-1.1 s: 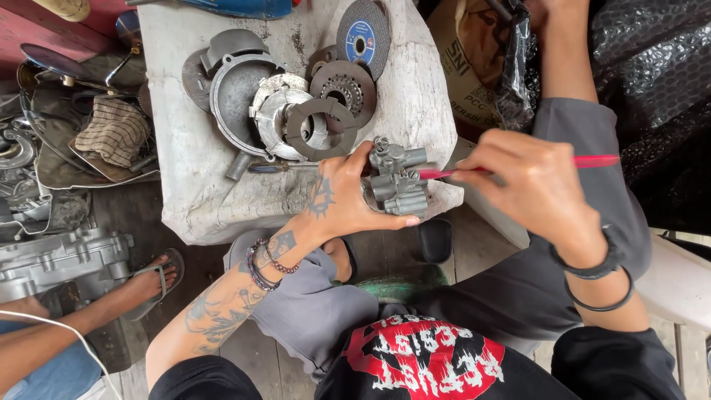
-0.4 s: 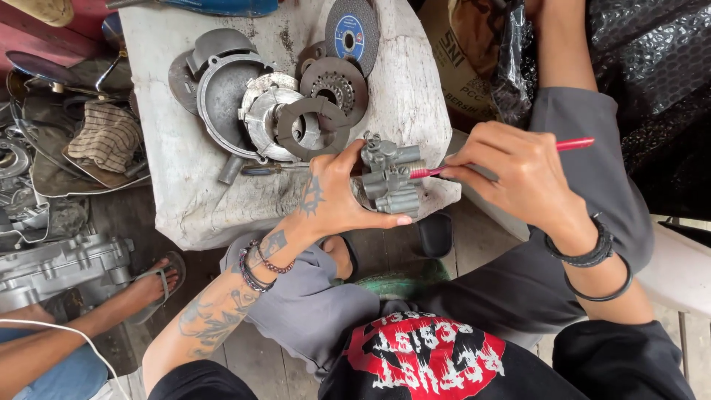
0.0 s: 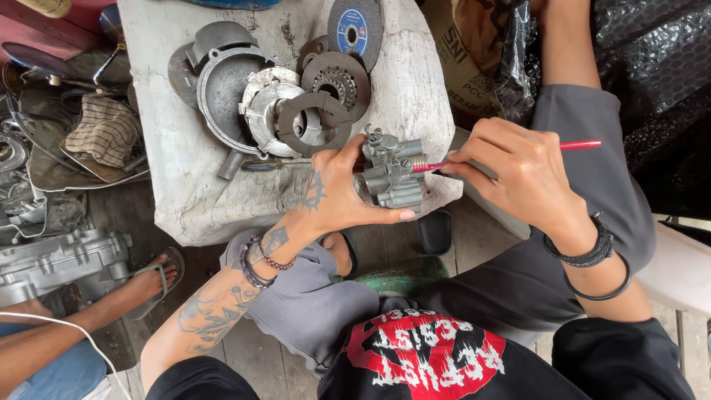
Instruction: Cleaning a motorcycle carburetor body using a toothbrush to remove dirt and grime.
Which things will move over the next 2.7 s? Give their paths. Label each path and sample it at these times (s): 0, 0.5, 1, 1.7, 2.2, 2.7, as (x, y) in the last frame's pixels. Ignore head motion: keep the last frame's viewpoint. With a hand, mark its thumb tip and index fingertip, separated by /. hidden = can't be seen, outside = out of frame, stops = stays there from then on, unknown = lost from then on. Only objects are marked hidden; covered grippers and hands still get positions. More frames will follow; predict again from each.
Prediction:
gray metal carburetor body: (392, 172) (390, 172) (390, 176) (392, 185) stops
pink toothbrush: (508, 157) (539, 154) (516, 165) (515, 168) (510, 173) (493, 185)
left hand: (406, 212)/(375, 142) (405, 212)/(376, 151) (405, 215)/(375, 156) (404, 220)/(378, 149) (402, 222)/(378, 148) (403, 220)/(382, 155)
right hand: (448, 161)/(463, 162) (491, 161)/(496, 156) (469, 168)/(483, 167) (470, 172)/(475, 170) (464, 173)/(469, 174) (448, 188)/(458, 185)

